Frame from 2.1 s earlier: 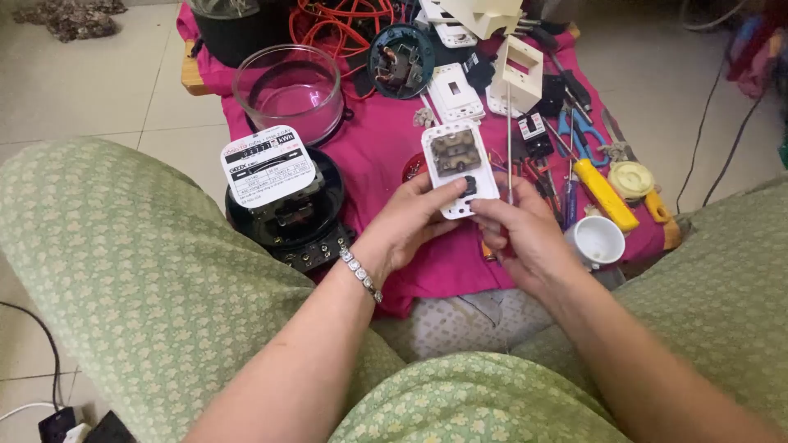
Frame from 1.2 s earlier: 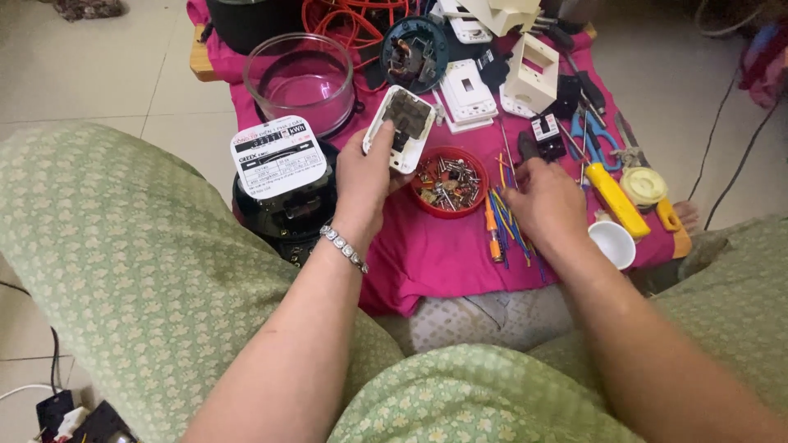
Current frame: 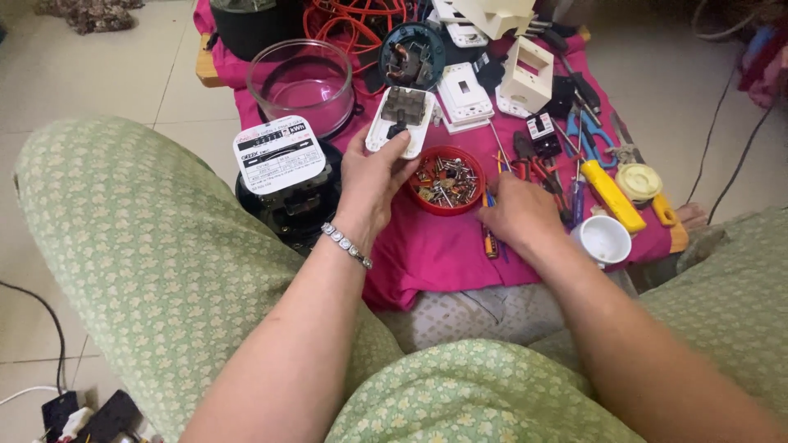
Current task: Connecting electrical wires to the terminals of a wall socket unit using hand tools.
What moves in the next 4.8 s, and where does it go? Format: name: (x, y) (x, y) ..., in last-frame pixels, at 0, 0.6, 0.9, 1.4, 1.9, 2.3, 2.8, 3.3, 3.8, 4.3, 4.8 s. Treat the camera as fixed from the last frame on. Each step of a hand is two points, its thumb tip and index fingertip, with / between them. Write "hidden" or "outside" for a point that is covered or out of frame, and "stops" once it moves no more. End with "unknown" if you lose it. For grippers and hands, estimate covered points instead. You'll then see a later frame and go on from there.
white wall socket unit: (401, 121) (408, 129) (420, 136) (430, 146) stops
small orange screwdriver: (488, 225) (512, 166) (467, 160) (459, 166) (467, 168) (465, 175) (468, 178) (459, 179) (458, 172) (456, 161) (456, 160)
left hand: (407, 132)/(377, 126) (395, 136)/(389, 141) (393, 136)/(399, 146) (407, 138)/(411, 144) (411, 140)/(409, 141) (410, 146)/(405, 138) (406, 148)/(404, 142) stops
right hand: (482, 210)/(494, 194) (507, 188)/(498, 168) (468, 184)/(460, 163) (468, 186)/(458, 169) (471, 189)/(460, 171) (465, 187)/(458, 175) (465, 198)/(452, 177) (461, 196)/(452, 172) (459, 188)/(456, 172) (466, 187)/(459, 171) (468, 189)/(461, 174)

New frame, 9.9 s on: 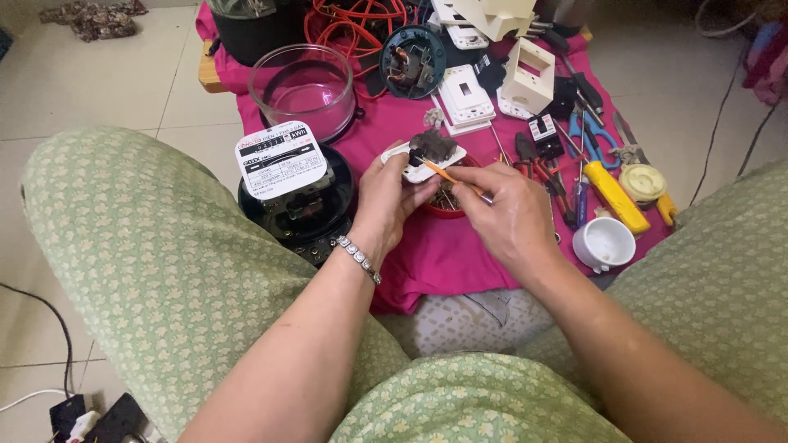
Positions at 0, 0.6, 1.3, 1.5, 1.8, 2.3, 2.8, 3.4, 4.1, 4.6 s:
white wall socket unit: (425, 154) (422, 152) (423, 153) (424, 151) (423, 152) (422, 150) (420, 139) stops
left hand: (402, 155)/(400, 144) (399, 152)/(397, 140) (398, 152)/(396, 139) (399, 152)/(397, 141) (401, 151)/(397, 140) (401, 150)/(397, 135) (400, 149)/(393, 125) stops

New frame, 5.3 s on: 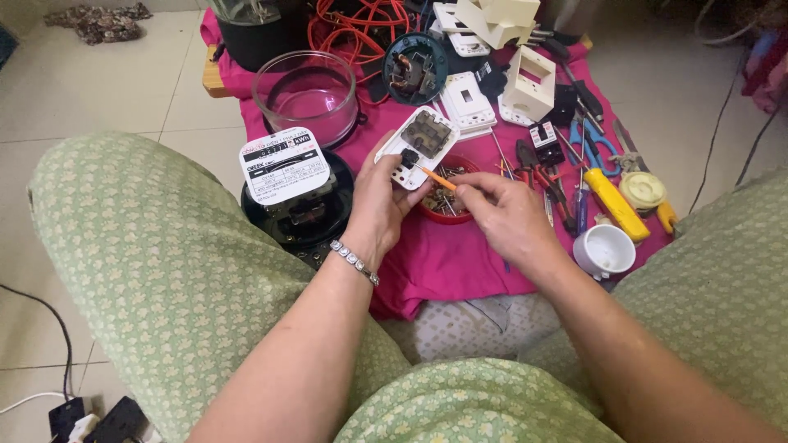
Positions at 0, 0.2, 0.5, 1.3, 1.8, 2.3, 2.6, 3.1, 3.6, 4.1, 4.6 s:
right hand: (465, 195)/(451, 183) (460, 202)/(455, 179) (459, 206)/(452, 183) (463, 204)/(456, 183) (454, 206)/(452, 182) (453, 207)/(449, 182) (455, 204)/(452, 184) (464, 198)/(457, 176) (462, 201)/(457, 179) (459, 207)/(454, 182) (461, 195)/(452, 181)

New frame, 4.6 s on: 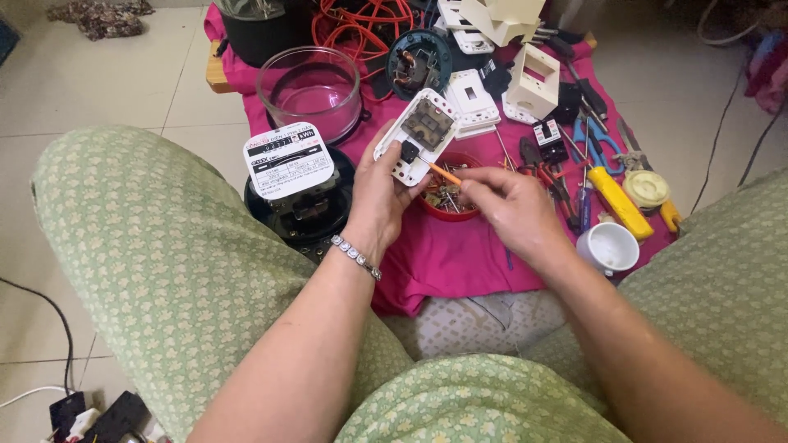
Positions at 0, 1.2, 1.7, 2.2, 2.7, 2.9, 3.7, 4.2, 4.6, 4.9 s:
white wall socket unit: (417, 135) (417, 136) (417, 135) (419, 133) (419, 131) (415, 129) (408, 129) (408, 156) (398, 147) (398, 147)
small orange screwdriver: (453, 178) (454, 178) (455, 177) (455, 176) (458, 177) (465, 166) (474, 172) (494, 187) (498, 200) (469, 210)
left hand: (395, 141)/(388, 123) (395, 141)/(390, 123) (394, 142)/(388, 122) (396, 139)/(390, 120) (397, 137)/(391, 118) (393, 138)/(387, 128) (406, 141)/(400, 134) (409, 163)/(397, 156) (401, 157)/(390, 149) (401, 157)/(391, 149)
right hand: (465, 190)/(455, 176) (469, 187)/(461, 179) (469, 195)/(462, 177) (466, 197)/(462, 175) (468, 200)/(467, 175) (479, 184)/(479, 161) (489, 189)/(486, 172) (502, 191)/(495, 185) (492, 197)/(500, 174) (493, 198)/(499, 179)

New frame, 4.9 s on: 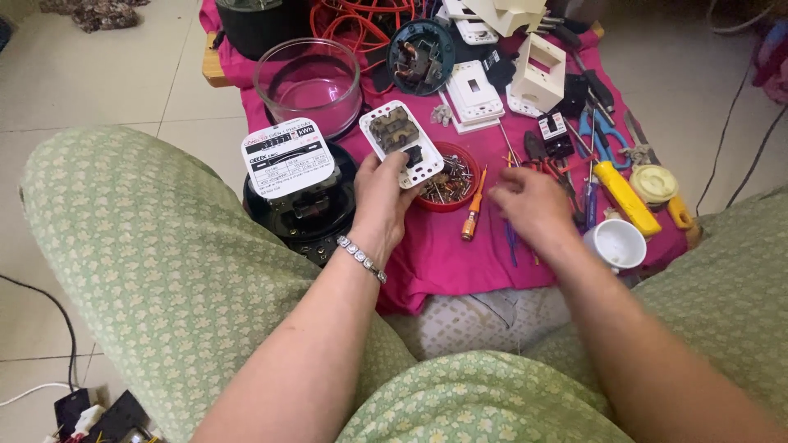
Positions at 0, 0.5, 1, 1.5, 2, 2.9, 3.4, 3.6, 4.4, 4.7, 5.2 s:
white wall socket unit: (401, 144) (413, 152) (416, 154) stops
long red-handled screwdriver: (512, 151) (512, 151) (513, 187) (494, 196) stops
short blue wire: hidden hidden hidden hidden hidden hidden (531, 193) (517, 195) (492, 200) (519, 173) (593, 131)
left hand: (404, 155)/(394, 146) (417, 164)/(406, 154) (417, 165)/(406, 155) (418, 164)/(406, 153) (417, 165)/(406, 154) (418, 167)/(406, 157) (418, 168)/(407, 157) (418, 167)/(406, 157) (415, 167)/(404, 156) (418, 168)/(405, 157) (413, 171)/(417, 160)
right hand: (498, 196)/(504, 176) (530, 198)/(537, 189) (514, 215)/(525, 193) (557, 192)/(553, 183) (555, 200)/(552, 186) (542, 226)/(547, 218) (535, 195)/(528, 178) (523, 203)/(516, 179) (500, 220)/(488, 209) (514, 186)/(506, 154) (577, 139)/(569, 127)

